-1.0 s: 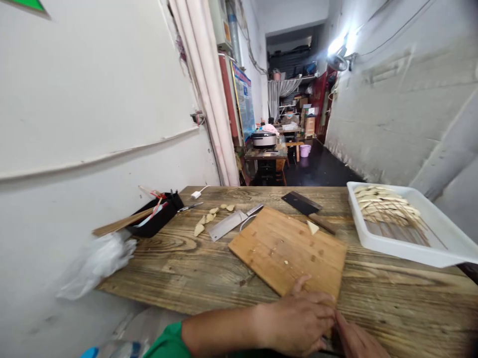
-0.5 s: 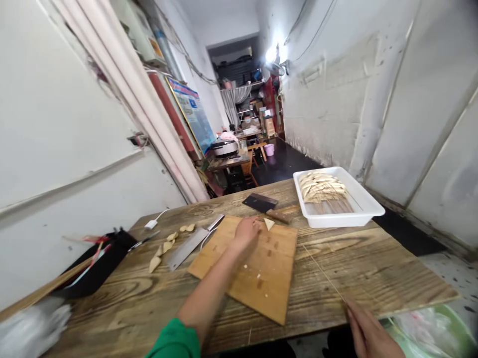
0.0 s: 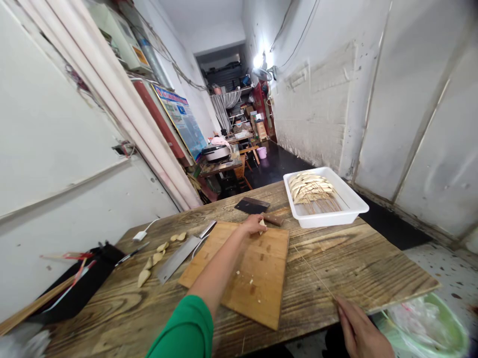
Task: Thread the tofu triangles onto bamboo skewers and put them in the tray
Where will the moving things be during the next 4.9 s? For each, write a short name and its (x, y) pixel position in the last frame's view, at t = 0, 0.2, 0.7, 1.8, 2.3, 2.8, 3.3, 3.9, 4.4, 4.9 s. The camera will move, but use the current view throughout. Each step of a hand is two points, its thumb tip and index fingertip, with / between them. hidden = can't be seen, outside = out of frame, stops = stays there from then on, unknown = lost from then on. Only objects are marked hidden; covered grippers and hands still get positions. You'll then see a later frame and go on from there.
bamboo skewer: (321, 278) (320, 277) (294, 281) (263, 290) (262, 290) (263, 291) (261, 291) (264, 290) (264, 287) (262, 293)
pale tofu triangle: (262, 224) (260, 226) (236, 253) (245, 250) (245, 251) (247, 253) (246, 258) (246, 264) stops
pale tofu triangle: hidden (258, 234) (249, 246) stops
left hand: (266, 229)/(265, 221) (262, 233)/(264, 223) (241, 245)/(238, 243) (240, 257)/(240, 251) (242, 258)/(241, 253) (243, 259)/(241, 259) (240, 257)/(242, 255) (242, 262)/(243, 262) stops
right hand: (342, 317)/(335, 299) (342, 317)/(335, 299) (312, 316)/(302, 303) (284, 340)/(275, 318) (283, 340)/(275, 319) (282, 339)/(273, 319) (280, 342)/(270, 317) (283, 338)/(273, 314) (282, 333)/(272, 311) (284, 348)/(271, 317)

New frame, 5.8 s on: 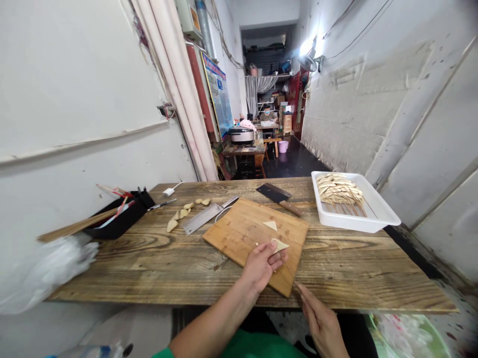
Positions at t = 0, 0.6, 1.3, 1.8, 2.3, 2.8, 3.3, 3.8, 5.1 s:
bamboo skewer: (286, 264) (289, 251) (292, 258) (287, 258) (287, 259) (288, 259) (288, 258) (288, 257) (286, 245)
pale tofu triangle: (279, 246) (295, 261) (295, 268) (291, 270) (292, 272) (292, 272) (293, 271) (292, 270) (290, 255)
pale tofu triangle: (271, 225) (271, 225) (277, 229) (274, 225) (274, 226) (276, 228) (279, 230) (279, 231) (283, 230)
left hand: (276, 244)/(276, 244) (285, 244)/(286, 244) (274, 229)/(273, 225) (269, 224)/(272, 223) (271, 225)/(272, 224) (274, 227)/(275, 226) (276, 230)/(278, 228) (278, 226)/(280, 228) (281, 224)/(281, 227)
right hand: (304, 303)/(294, 285) (302, 281)/(293, 274) (304, 286)/(293, 282) (300, 290)/(291, 287) (301, 292)/(291, 287) (300, 290)/(290, 285) (301, 290)/(290, 285) (301, 290)/(290, 281) (297, 272)/(289, 265)

